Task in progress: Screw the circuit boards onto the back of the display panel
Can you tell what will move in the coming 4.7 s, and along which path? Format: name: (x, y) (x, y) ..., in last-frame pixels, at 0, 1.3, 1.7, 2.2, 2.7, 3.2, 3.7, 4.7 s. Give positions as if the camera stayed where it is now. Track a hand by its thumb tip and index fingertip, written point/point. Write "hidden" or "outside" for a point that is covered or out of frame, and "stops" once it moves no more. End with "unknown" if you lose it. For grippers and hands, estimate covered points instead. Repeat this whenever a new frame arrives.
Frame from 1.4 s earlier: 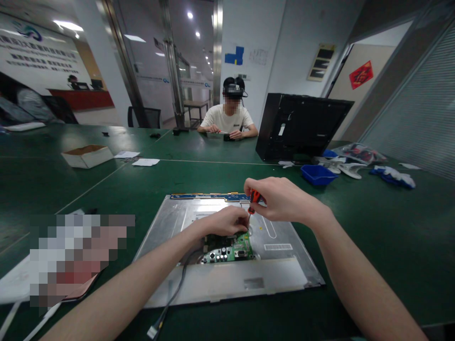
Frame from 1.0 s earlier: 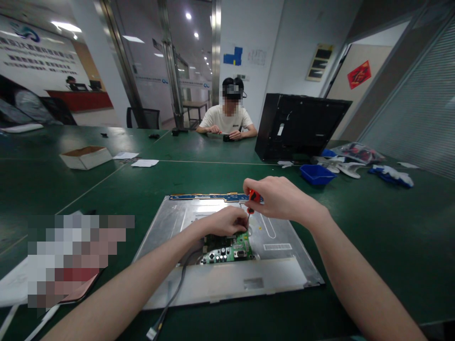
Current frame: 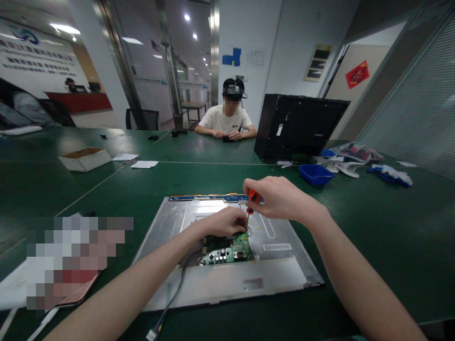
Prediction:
orange and black screwdriver: (252, 203) (252, 203) (253, 202) (259, 197) (268, 190) (273, 188) (274, 188) (273, 204)
left hand: (243, 232)/(246, 231) (242, 231)/(246, 231) (242, 232)/(246, 231) (238, 218)/(242, 216) (211, 217)/(209, 218) (213, 220)/(215, 223) (252, 253)/(254, 254) (251, 255)/(251, 258)
right hand: (250, 203)/(250, 197) (246, 205)/(249, 198) (248, 202)/(251, 196) (255, 194)/(259, 189) (263, 190)/(267, 184) (269, 188)/(271, 181) (270, 189)/(272, 181) (268, 208)/(266, 197)

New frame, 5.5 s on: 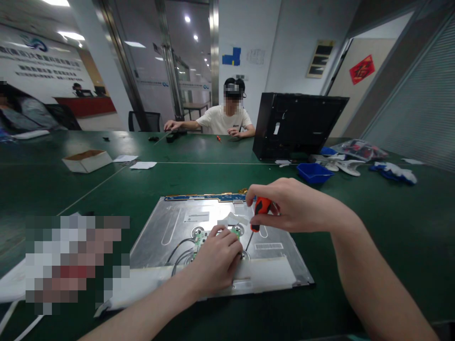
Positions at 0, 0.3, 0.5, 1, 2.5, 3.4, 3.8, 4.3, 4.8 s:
orange and black screwdriver: (259, 215) (258, 216) (258, 216) (256, 219) (248, 229) (251, 229) (250, 230) (249, 227) (247, 224)
right hand: (254, 222)/(247, 209) (254, 222)/(248, 211) (254, 222)/(248, 210) (256, 223)/(249, 217) (249, 229)/(249, 226) (251, 233)/(248, 225) (251, 233)/(249, 227) (248, 229)/(246, 224) (242, 228)/(241, 218)

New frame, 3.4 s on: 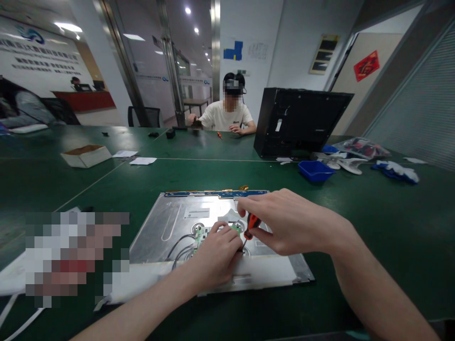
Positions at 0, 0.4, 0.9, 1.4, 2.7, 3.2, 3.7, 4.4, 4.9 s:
right hand: (252, 230)/(249, 223) (251, 231)/(250, 224) (248, 226)/(247, 222) (243, 225)/(242, 215) (253, 235)/(245, 231) (250, 231)/(249, 229) (250, 234)/(246, 231) (247, 229)/(247, 228) (247, 230)/(245, 227)

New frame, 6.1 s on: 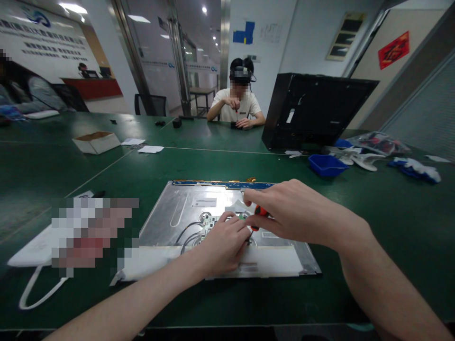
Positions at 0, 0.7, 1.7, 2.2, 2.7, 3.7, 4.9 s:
right hand: (253, 216)/(256, 212) (258, 228)/(253, 217) (255, 216)/(256, 212) (257, 220)/(258, 215) (252, 214)/(255, 209) (254, 214)/(257, 209) (255, 219)/(258, 215)

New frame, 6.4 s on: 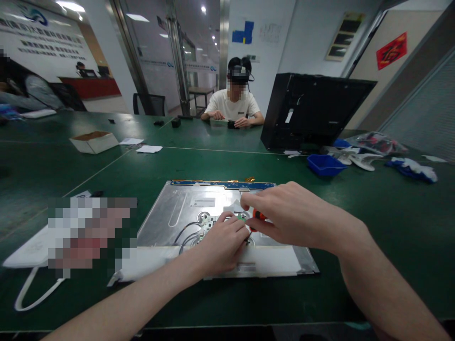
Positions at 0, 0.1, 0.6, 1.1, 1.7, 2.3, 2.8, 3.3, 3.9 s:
right hand: (252, 218)/(254, 216) (257, 223)/(253, 218) (252, 218)/(253, 215) (252, 217)/(254, 214) (255, 217)/(253, 214) (257, 220)/(252, 213) (260, 222)/(253, 215) (258, 224)/(255, 217) (256, 227)/(252, 214)

